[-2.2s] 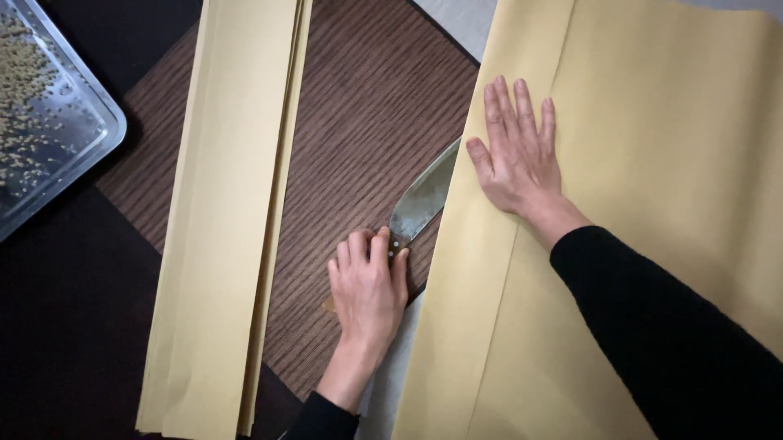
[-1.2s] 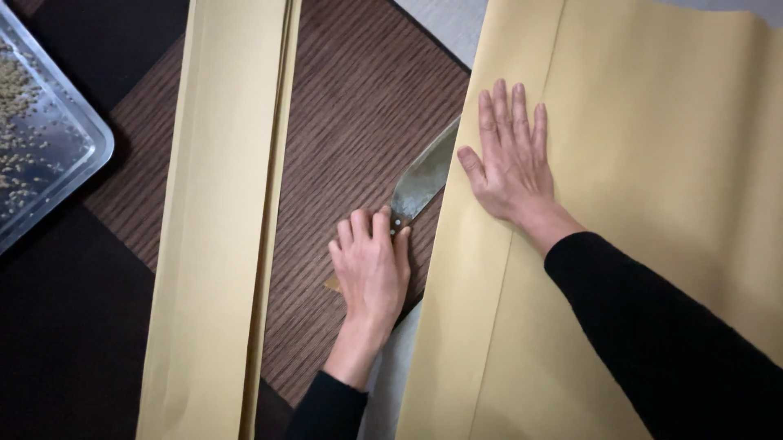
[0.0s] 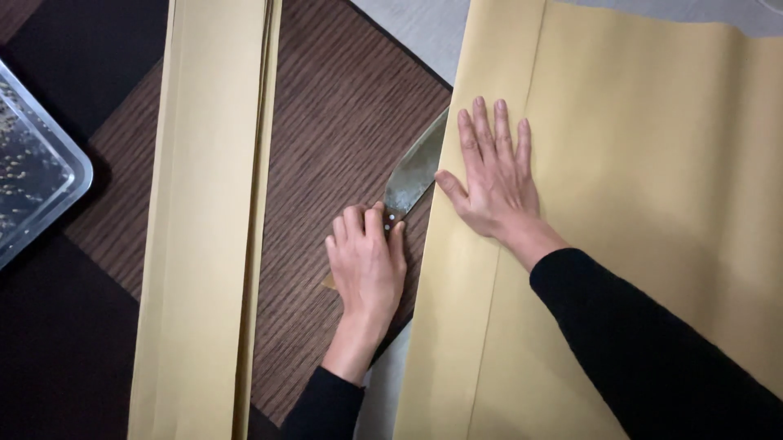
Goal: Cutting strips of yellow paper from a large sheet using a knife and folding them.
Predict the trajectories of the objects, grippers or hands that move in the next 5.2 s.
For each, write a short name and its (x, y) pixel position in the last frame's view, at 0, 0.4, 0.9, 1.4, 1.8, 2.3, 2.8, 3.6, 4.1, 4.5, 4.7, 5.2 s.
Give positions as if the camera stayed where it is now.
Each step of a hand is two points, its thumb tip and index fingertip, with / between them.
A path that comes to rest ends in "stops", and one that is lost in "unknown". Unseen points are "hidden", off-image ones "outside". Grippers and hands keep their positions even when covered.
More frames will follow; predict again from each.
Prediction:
knife with wooden handle: (400, 199) (401, 181) (407, 156) (412, 131) (415, 114) (420, 92) (426, 66) (383, 151) (352, 291) (355, 326) stops
large yellow paper sheet: (618, 226) (617, 219) (619, 212) (621, 210) (626, 205) (625, 203) (628, 203) (600, 225) (617, 271) (642, 302) stops
yellow paper strip: (467, 238) (468, 233) (469, 225) (466, 223) (465, 220) (464, 218) (463, 214) (466, 235) (454, 259) (443, 255) (439, 268) (433, 245)
left hand: (404, 228)/(382, 208) (407, 212)/(386, 193) (411, 190)/(391, 172) (415, 168)/(393, 149) (417, 152)/(396, 135) (423, 133)/(401, 116) (426, 111)/(405, 98) (383, 191)/(360, 174) (351, 320)/(326, 288) (373, 395)/(328, 357) (399, 435)/(352, 391) (345, 434)/(343, 418)
right hand: (438, 172)/(463, 112) (437, 172)/(463, 109) (435, 172)/(461, 109) (435, 172)/(460, 109) (433, 173)/(459, 109) (434, 171)/(459, 109) (435, 172)/(459, 107) (444, 176)/(462, 143) (450, 176)/(474, 188) (464, 230)/(465, 201) (474, 268)/(488, 219) (476, 332)/(472, 304)

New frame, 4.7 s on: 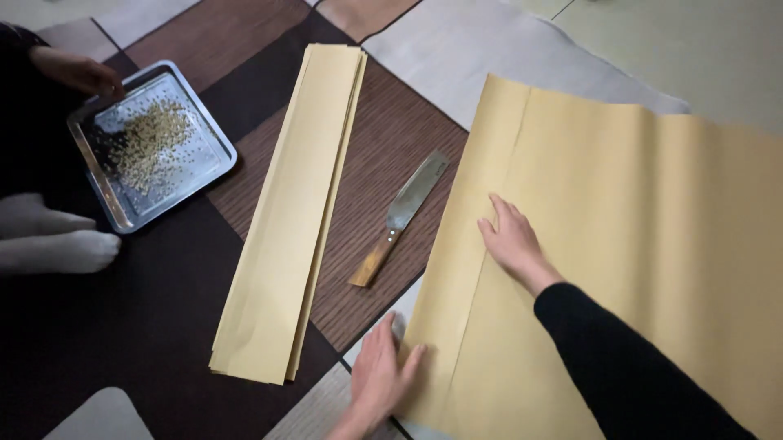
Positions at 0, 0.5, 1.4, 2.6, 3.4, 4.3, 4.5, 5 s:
large yellow paper sheet: (618, 269) (618, 269) (618, 269) (618, 269) (632, 284) (644, 288) (634, 298) (626, 307)
yellow paper strip: (462, 251) (464, 241) (439, 234) (306, 206) (346, 224) stops
left hand: (421, 350)/(388, 315) (381, 334)/(380, 329) (372, 383)/(377, 376) (256, 315)/(254, 310) (415, 332)/(412, 299) (469, 343)/(471, 292) (493, 351)/(492, 292) (463, 349)/(475, 311)
right hand: (483, 223)/(495, 196) (482, 262)/(482, 254) (459, 217)/(472, 181) (393, 289)/(391, 273) (542, 357)/(536, 320) (508, 329)/(510, 318) (499, 301)/(490, 308) (501, 307)/(502, 316)

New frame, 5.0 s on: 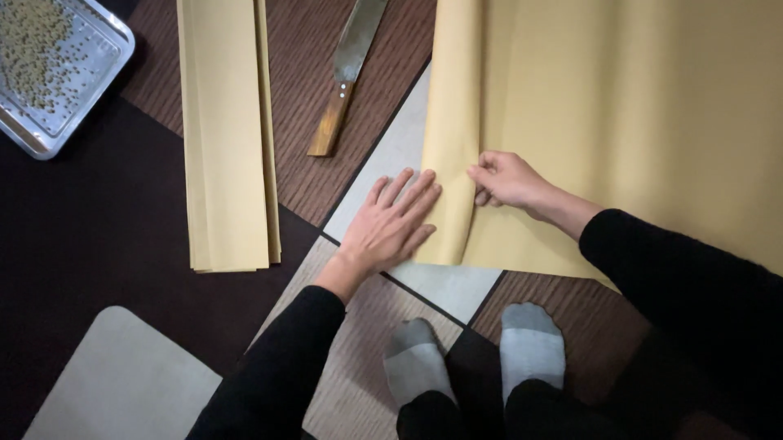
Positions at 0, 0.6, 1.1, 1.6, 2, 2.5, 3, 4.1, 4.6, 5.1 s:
large yellow paper sheet: (612, 128) (612, 140) (607, 148) (601, 150) (601, 151) (600, 150) (594, 143) (570, 125) (574, 116) (569, 112)
left hand: (431, 227)/(438, 184) (436, 231)/(443, 184) (434, 237)/(440, 190) (434, 239)/(441, 193) (433, 241)/(440, 195) (435, 243)/(440, 197) (429, 244)/(435, 199) (422, 247)/(428, 203) stops
right hand: (472, 167)/(475, 175) (479, 209)/(489, 214) (482, 213)/(494, 219) (483, 214)/(492, 218) (483, 216)/(492, 219) (485, 219)/(495, 222) (479, 214)/(500, 221) (428, 187)/(414, 164) (428, 192)/(414, 172) (430, 165)/(417, 143)

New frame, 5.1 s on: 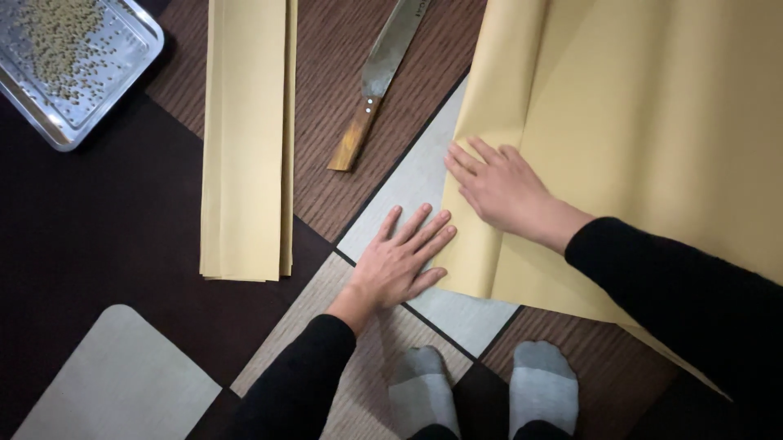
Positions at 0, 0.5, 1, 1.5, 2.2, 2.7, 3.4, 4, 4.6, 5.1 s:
large yellow paper sheet: (624, 159) (630, 154) (630, 158) (642, 161) (647, 154) (647, 143) (623, 124) (640, 116) (638, 102) (630, 100)
left hand: (444, 273)/(454, 226) (445, 271)/(456, 226) (439, 232)/(457, 200) (425, 292)/(455, 263) (430, 324)/(445, 286) (452, 250)/(456, 204) (452, 246)/(456, 198) (452, 243)/(457, 198) (446, 242)/(446, 197) (447, 243)/(447, 196)
right hand: (461, 187)/(449, 161) (462, 196)/(449, 169) (462, 200)/(450, 165) (465, 194)/(451, 164) (460, 196)/(450, 160) (462, 194)/(447, 164) (466, 127)/(455, 100) (455, 183)/(445, 150) (458, 132)/(449, 94) (466, 79)/(463, 38)

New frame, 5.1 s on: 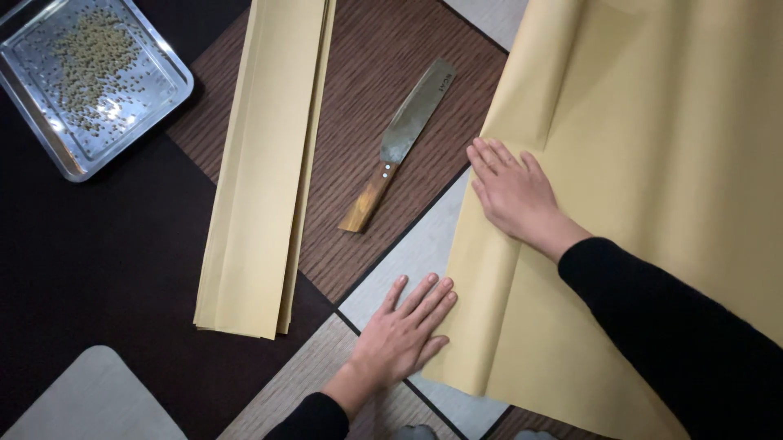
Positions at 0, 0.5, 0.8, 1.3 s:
right hand: (475, 182)/(474, 148) (455, 271)/(455, 228) (461, 235)/(457, 197) (477, 168)/(476, 131)

